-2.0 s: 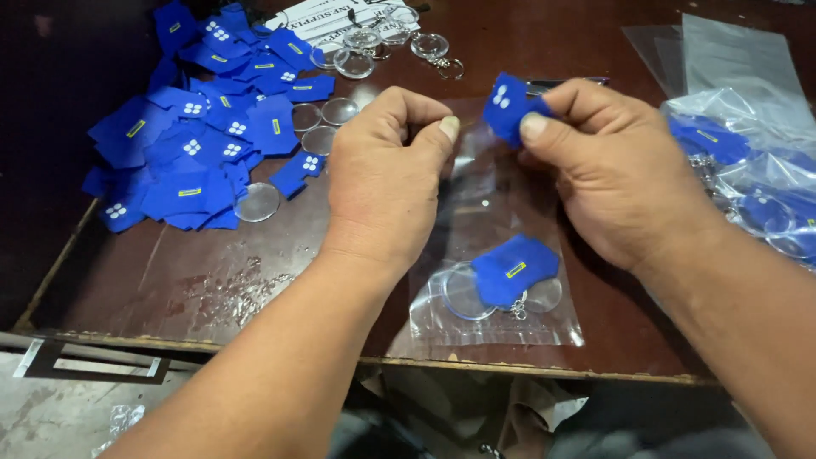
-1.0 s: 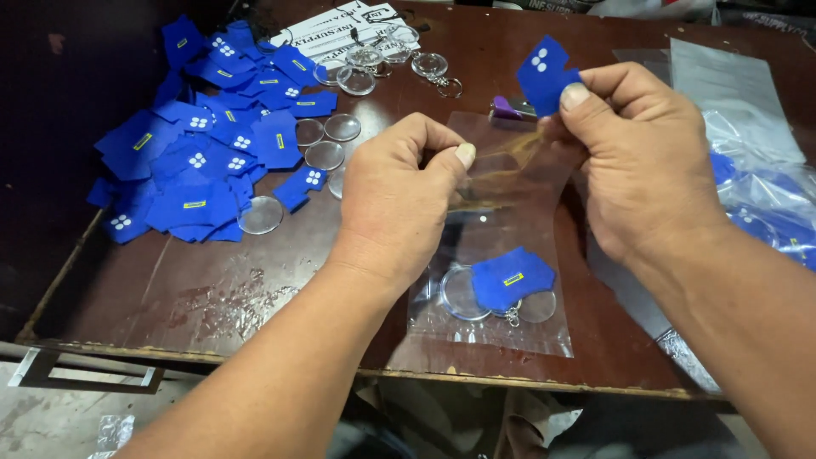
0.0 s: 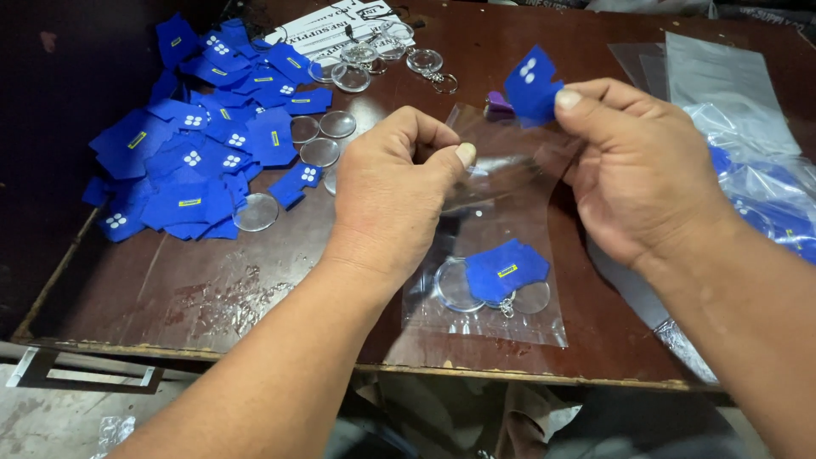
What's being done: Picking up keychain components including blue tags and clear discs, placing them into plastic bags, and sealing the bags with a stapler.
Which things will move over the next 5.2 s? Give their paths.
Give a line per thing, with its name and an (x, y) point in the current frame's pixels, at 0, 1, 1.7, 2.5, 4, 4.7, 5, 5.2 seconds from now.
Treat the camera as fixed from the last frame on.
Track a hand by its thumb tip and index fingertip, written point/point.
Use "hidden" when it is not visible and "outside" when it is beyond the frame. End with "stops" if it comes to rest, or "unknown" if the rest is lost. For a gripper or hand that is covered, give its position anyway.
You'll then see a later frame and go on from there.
small blue tag with four white dots: (533, 87) (532, 83) (501, 134) (533, 79) (543, 85) (526, 108) (541, 84) (529, 99)
right hand: (556, 96)/(557, 101) (557, 87)/(554, 98) (529, 140)/(526, 143) (556, 86)/(553, 93) (565, 94)/(564, 102) (547, 116)/(545, 123) (560, 95)/(560, 105) (550, 109)/(545, 120)

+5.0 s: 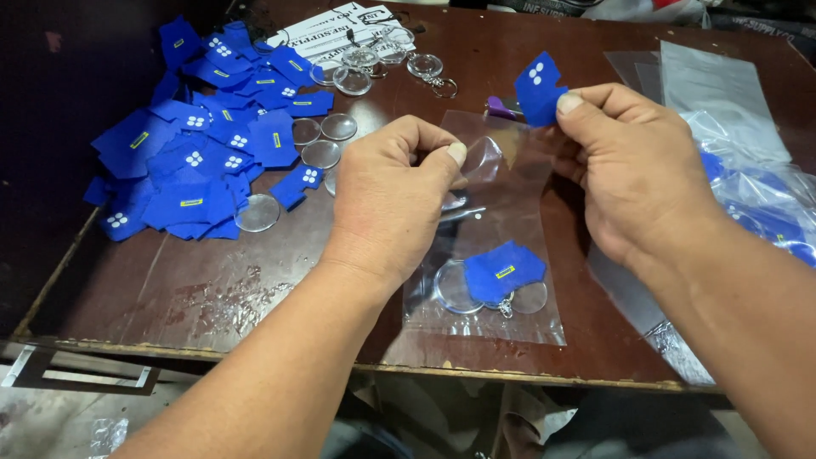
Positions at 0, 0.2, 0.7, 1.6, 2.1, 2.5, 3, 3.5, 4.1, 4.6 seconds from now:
small blue tag with four white dots: (539, 91) (528, 104) (511, 126) (514, 183) (514, 183) (510, 181) (517, 193) (530, 193) (576, 169) (565, 177)
clear plastic bag with keychain parts: (488, 231) (488, 230) (488, 229) (483, 219) (487, 197) (486, 197) (479, 199) (483, 194) (489, 198) (494, 201)
left hand: (453, 153)/(460, 167) (454, 154)/(460, 168) (452, 153)/(458, 167) (442, 137)/(447, 149) (407, 86)/(439, 122) (436, 140)/(440, 150) (433, 133)/(434, 147) (430, 142)/(443, 136) (436, 139)/(449, 149) (443, 146)/(454, 152)
right hand: (558, 101)/(558, 111) (548, 115)/(543, 125) (532, 132)/(524, 145) (566, 115)/(535, 112) (562, 95)/(553, 106) (526, 170)/(511, 163) (520, 177)/(515, 164) (537, 189)/(533, 183) (580, 155)/(599, 146) (582, 171)/(576, 158)

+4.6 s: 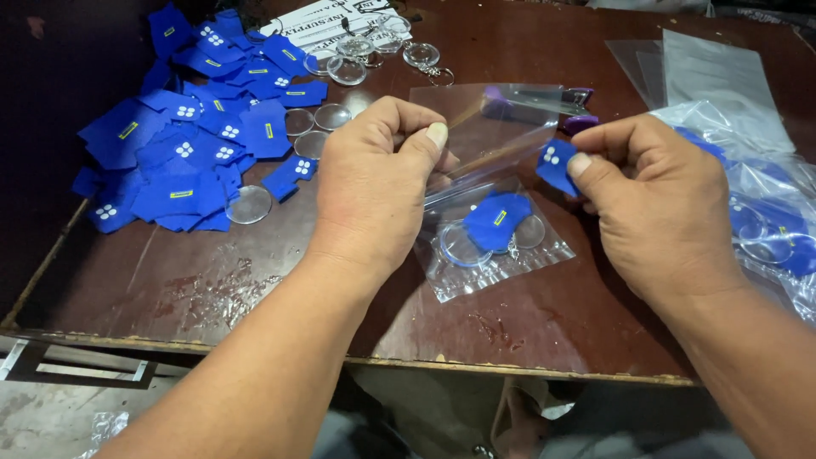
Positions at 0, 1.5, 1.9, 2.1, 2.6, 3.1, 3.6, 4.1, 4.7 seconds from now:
small blue tag with four white dots: (561, 167) (573, 153) (589, 139) (598, 130) (567, 71) (531, 93) (514, 90) (511, 136) (525, 112)
left hand: (436, 135)/(448, 141) (434, 135)/(445, 141) (438, 137)/(447, 134) (438, 136)/(447, 140) (450, 147)/(459, 151) (446, 144)/(452, 158) (451, 145)/(452, 155) stops
right hand: (578, 161)/(573, 148) (587, 166)/(589, 131) (599, 141)/(606, 135) (610, 133)/(616, 131) (585, 73)/(590, 71) (549, 96)/(551, 99) (540, 92)/(540, 95) (536, 136)/(523, 142) (549, 123)/(544, 118)

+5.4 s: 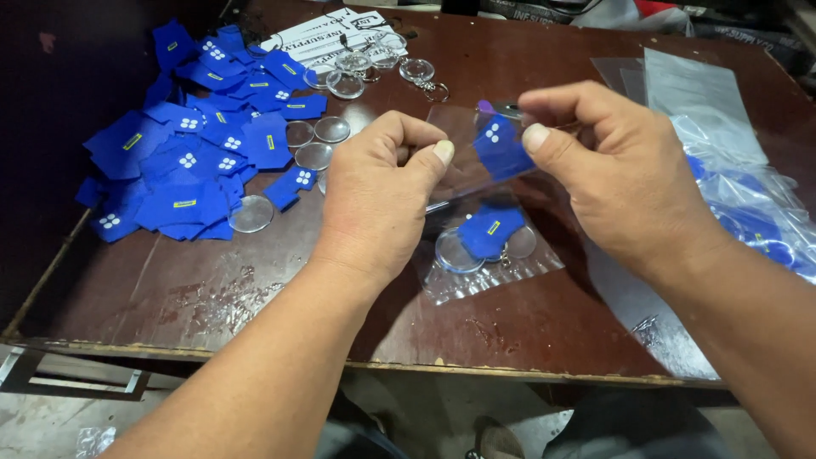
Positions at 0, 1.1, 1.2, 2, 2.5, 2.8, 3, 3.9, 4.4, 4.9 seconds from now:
small blue tag with four white dots: (502, 148) (516, 83) (492, 117) (469, 177) (464, 168) (471, 183) (476, 183) (463, 216) (478, 210) (468, 215)
clear plastic bag with keychain parts: (486, 204) (500, 109) (499, 106) (473, 154) (470, 140) (481, 152) (487, 154) (490, 188) (504, 182) (483, 207)
left hand: (443, 151)/(449, 157) (397, 85)/(417, 110) (409, 94)/(418, 104) (451, 143)/(451, 153) (437, 147)/(444, 145) (450, 160)/(446, 164) (452, 171)/(450, 164) (446, 139)/(450, 164) (456, 130)/(465, 147) (446, 138)/(453, 156)
right hand: (530, 135)/(516, 108) (554, 5)/(557, 9) outside (507, 53)/(507, 74) (550, 77)/(551, 64) (521, 162)/(518, 166) (513, 153)/(515, 160) (519, 168)/(512, 164) (532, 168)/(531, 139) (512, 188)/(488, 157)

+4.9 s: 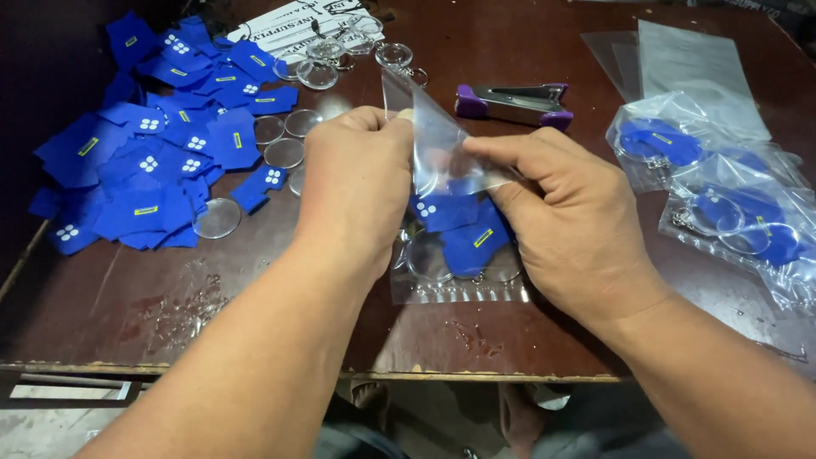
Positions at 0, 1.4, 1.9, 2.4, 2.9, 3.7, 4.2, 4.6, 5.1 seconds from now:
small blue tag with four white dots: (444, 209) (462, 221) (464, 219) (478, 221) (477, 223) (468, 196) (471, 192) (460, 197) (455, 191)
clear plastic bag with keychain parts: (459, 200) (475, 230) (482, 232) (487, 231) (487, 236) (476, 201) (479, 196) (475, 223) (475, 211)
left hand: (416, 128)/(424, 147) (457, 162)/(465, 165) (450, 174)/(460, 182) (439, 179)/(470, 172) (440, 182)/(470, 173) (427, 158)/(449, 153) (437, 160)/(457, 149) (424, 182)/(467, 151) (414, 173)/(454, 137)
right hand: (490, 179)/(462, 146) (488, 123)/(500, 125) (494, 111)/(484, 132) (488, 122)/(488, 128) (491, 122)/(496, 122) (485, 159)/(487, 164) (491, 156)/(486, 149) (541, 74)/(476, 135) (478, 170)/(465, 147)

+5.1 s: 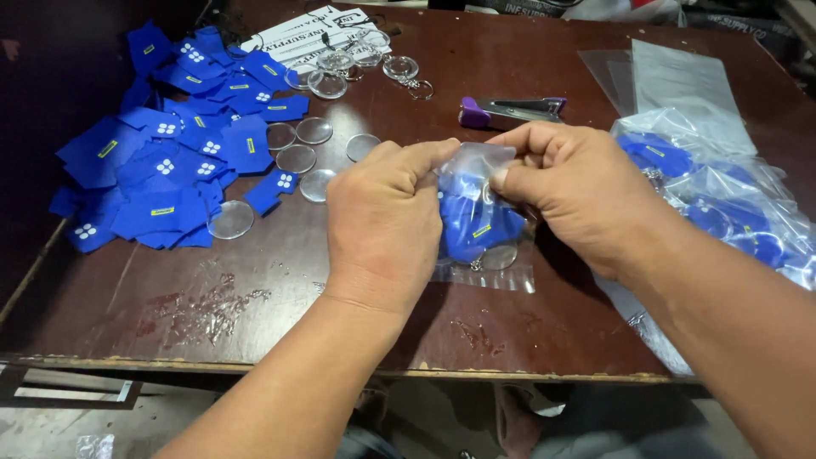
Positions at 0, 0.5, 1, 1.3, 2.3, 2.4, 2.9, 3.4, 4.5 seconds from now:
clear plastic bag with keychain parts: (479, 217) (480, 192) (475, 198) (471, 198) (468, 201) (469, 201) (470, 211) (471, 204) (488, 225)
left hand: (422, 180)/(461, 146) (456, 149)/(462, 153) (454, 123)/(438, 187) (446, 163)/(446, 172) (456, 170)/(448, 174) (458, 144)/(439, 184) (436, 190)/(460, 173) (427, 187)/(444, 180) (429, 179)/(470, 166)
right hand: (483, 178)/(470, 156) (490, 174)/(483, 158) (488, 182)/(476, 163) (486, 182)/(477, 164) (485, 173)/(486, 162) (483, 175)/(487, 161) (483, 171)/(475, 158) (500, 149)/(484, 143) (510, 177)/(493, 161)

